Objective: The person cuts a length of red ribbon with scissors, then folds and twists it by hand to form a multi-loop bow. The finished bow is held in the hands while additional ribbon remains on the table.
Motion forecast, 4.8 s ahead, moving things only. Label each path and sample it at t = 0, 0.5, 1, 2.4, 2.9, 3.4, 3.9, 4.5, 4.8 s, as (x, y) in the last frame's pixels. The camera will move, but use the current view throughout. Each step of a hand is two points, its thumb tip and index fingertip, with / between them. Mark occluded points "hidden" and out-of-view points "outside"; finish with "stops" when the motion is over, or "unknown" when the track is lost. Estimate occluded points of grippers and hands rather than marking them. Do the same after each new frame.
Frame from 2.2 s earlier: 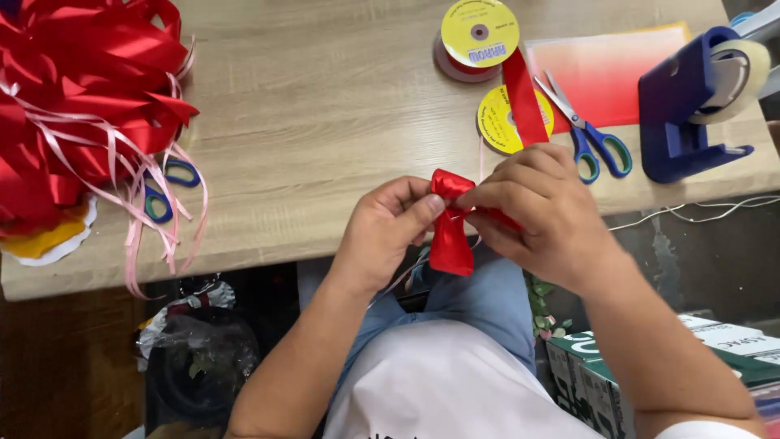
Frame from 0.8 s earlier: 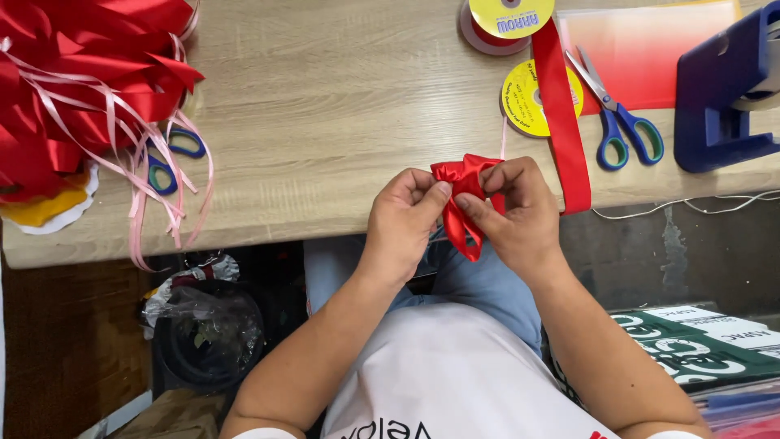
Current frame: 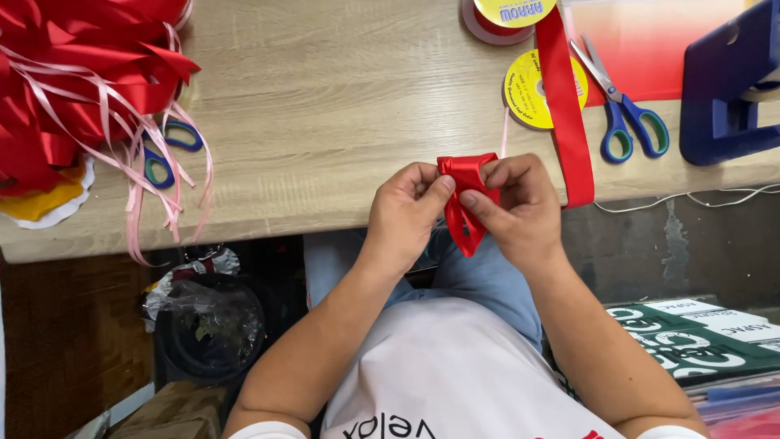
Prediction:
red satin ribbon bow: (464, 193) (465, 193) (470, 194) (475, 200) (476, 199) (479, 201) (482, 197) stops
left hand: (455, 176)/(457, 177) (452, 183)/(454, 185) (457, 188)/(454, 190) (465, 190)/(463, 197) (472, 201)/(468, 204) (469, 194)/(467, 201) (473, 196)/(467, 199) (472, 197)/(468, 200) (479, 200)/(473, 204)
right hand: (464, 195)/(495, 181) (470, 193)/(474, 186) (470, 192)/(474, 186) (479, 202)/(482, 193) (473, 207)/(487, 197) (485, 202)/(487, 198) stops

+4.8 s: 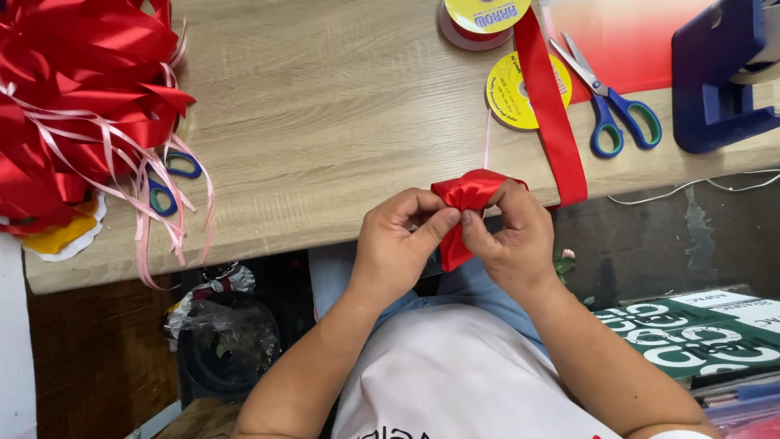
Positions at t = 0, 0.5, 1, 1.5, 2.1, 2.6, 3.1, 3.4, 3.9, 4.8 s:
red satin ribbon bow: (461, 206) (459, 211) (462, 202) (464, 195) (442, 200) (450, 203) (455, 200) (451, 202) (458, 207) (447, 199)
left hand: (455, 208)/(450, 212) (449, 204)/(451, 210) (455, 203)/(452, 206) (457, 200)/(452, 201) (427, 189)/(431, 194) (447, 209)/(436, 211) (445, 199)/(433, 202) (438, 193)/(437, 194) (445, 195)/(452, 194) (442, 204)/(432, 209)
right hand: (459, 208)/(467, 203) (464, 213)/(479, 210) (463, 206)/(478, 203) (464, 200)/(477, 203) (461, 235)/(447, 200) (471, 239)/(454, 207) (468, 237)/(454, 200) (476, 227)/(474, 191) (478, 217)/(480, 206) (463, 229)/(451, 205)

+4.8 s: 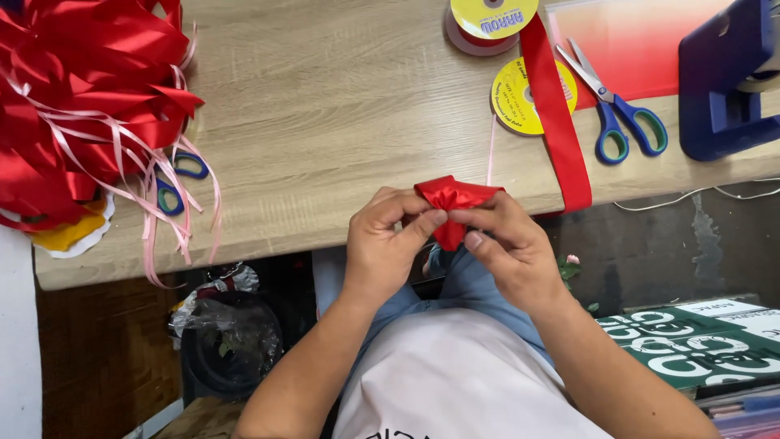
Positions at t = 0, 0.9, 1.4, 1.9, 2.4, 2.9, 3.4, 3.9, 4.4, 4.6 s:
red satin ribbon bow: (450, 205) (447, 221) (429, 219) (422, 195) (427, 183) (420, 176) (417, 169) (421, 167) (430, 172) (429, 172)
left hand: (445, 210)/(435, 214) (436, 217)/(429, 223) (426, 224)/(418, 221) (402, 183)/(410, 182) (419, 188)/(422, 190) (403, 176)/(406, 180) (403, 178)/(405, 182) (405, 171)/(408, 179) (411, 178)/(415, 183) (411, 178)/(415, 185)
right hand: (465, 235)/(454, 211) (502, 248)/(482, 239) (486, 233)/(492, 232) (473, 151)/(473, 140) (435, 143)/(448, 155) (434, 167)/(437, 168) (414, 177)/(421, 175) (418, 182)/(420, 181) (435, 186)/(437, 177) (425, 193)/(432, 178)

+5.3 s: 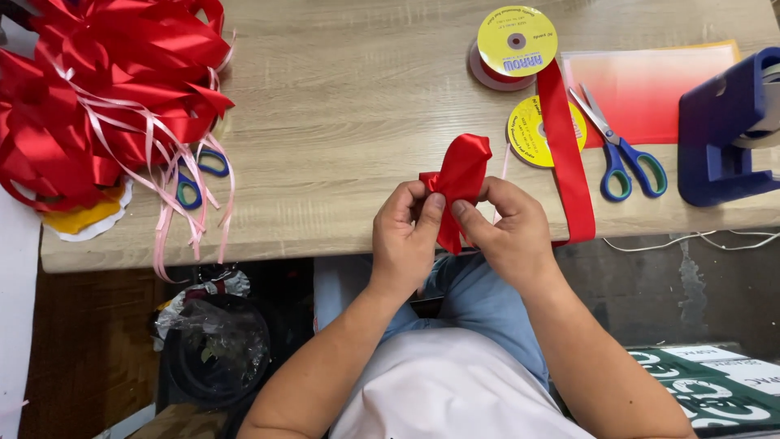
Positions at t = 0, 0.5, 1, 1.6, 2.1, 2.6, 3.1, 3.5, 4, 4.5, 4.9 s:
red satin ribbon bow: (455, 189) (458, 196) (454, 203) (461, 205) (459, 206) (457, 199) (457, 197) (441, 187) (450, 192) (456, 197) (459, 204)
left hand: (438, 196)/(440, 198) (447, 204)/(444, 208) (446, 201)/(455, 205) (453, 209)/(450, 211) (449, 202)/(454, 207) (448, 205)/(447, 212) (450, 203)/(446, 209) (421, 193)/(428, 199) (440, 205)/(437, 207) (442, 208)/(435, 215) (446, 206)/(446, 212)
right hand: (455, 200)/(456, 193) (454, 208)/(463, 199) (451, 220)/(457, 202) (457, 214)/(465, 194) (460, 213)/(465, 201) (456, 200)/(466, 191) (455, 199)/(470, 202) (452, 241)/(444, 199) (468, 243)/(454, 204) (471, 248)/(460, 213) (492, 204)/(487, 203)

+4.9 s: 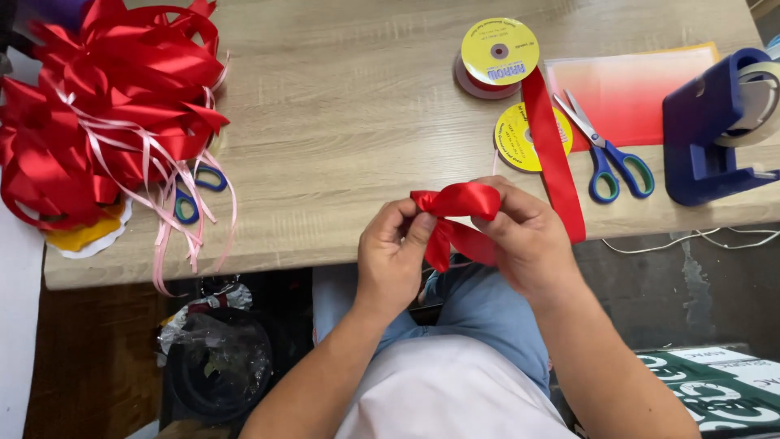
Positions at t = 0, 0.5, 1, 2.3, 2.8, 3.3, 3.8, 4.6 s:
red satin ribbon bow: (445, 211) (442, 219) (437, 238) (350, 176) (425, 227) (436, 237) (438, 231) (438, 220)
left hand: (431, 213)/(433, 219) (434, 216)/(433, 220) (444, 233)/(453, 241) (338, 172)/(348, 172) (419, 217)/(427, 222) (426, 223)/(433, 227) (423, 225)/(427, 230) (430, 210)/(432, 217)
right hand: (476, 210)/(472, 209) (493, 196)/(482, 197) (444, 175)/(434, 194) (488, 285)/(483, 270) (460, 231)/(454, 208) (455, 228)/(459, 229) (455, 230)/(450, 214) (457, 226)/(451, 216)

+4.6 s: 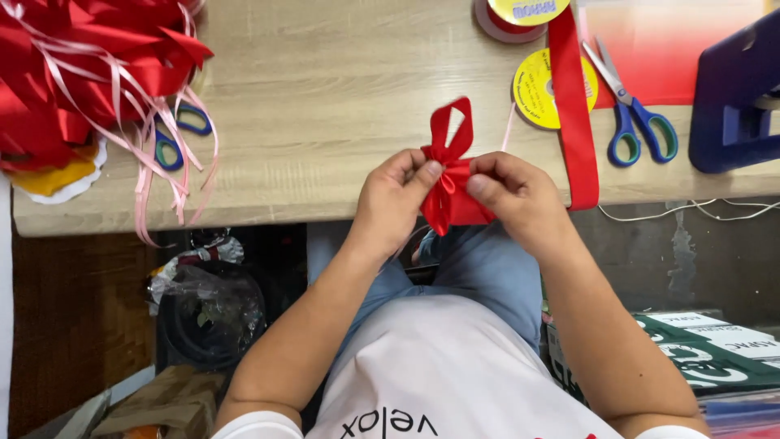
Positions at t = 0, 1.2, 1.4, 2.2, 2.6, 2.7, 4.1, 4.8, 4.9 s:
red satin ribbon bow: (447, 174) (438, 159) (441, 165) (457, 176) (461, 178) (461, 179) (462, 182) (458, 176) (455, 172)
left hand: (439, 164)/(440, 171) (425, 164)/(429, 173) (431, 166)/(430, 175) (442, 177)/(437, 185) (449, 182)/(443, 190) (450, 185)/(443, 193) (452, 180)/(453, 193) (452, 181)/(441, 185) (449, 176)/(437, 182)
right hand: (468, 182)/(462, 171) (441, 173)/(455, 163) (444, 176)/(459, 168) (462, 187)/(470, 181) (461, 192)/(476, 186) (463, 193)/(478, 188) (466, 185)/(478, 185) (462, 184)/(475, 180) (460, 203)/(463, 178)

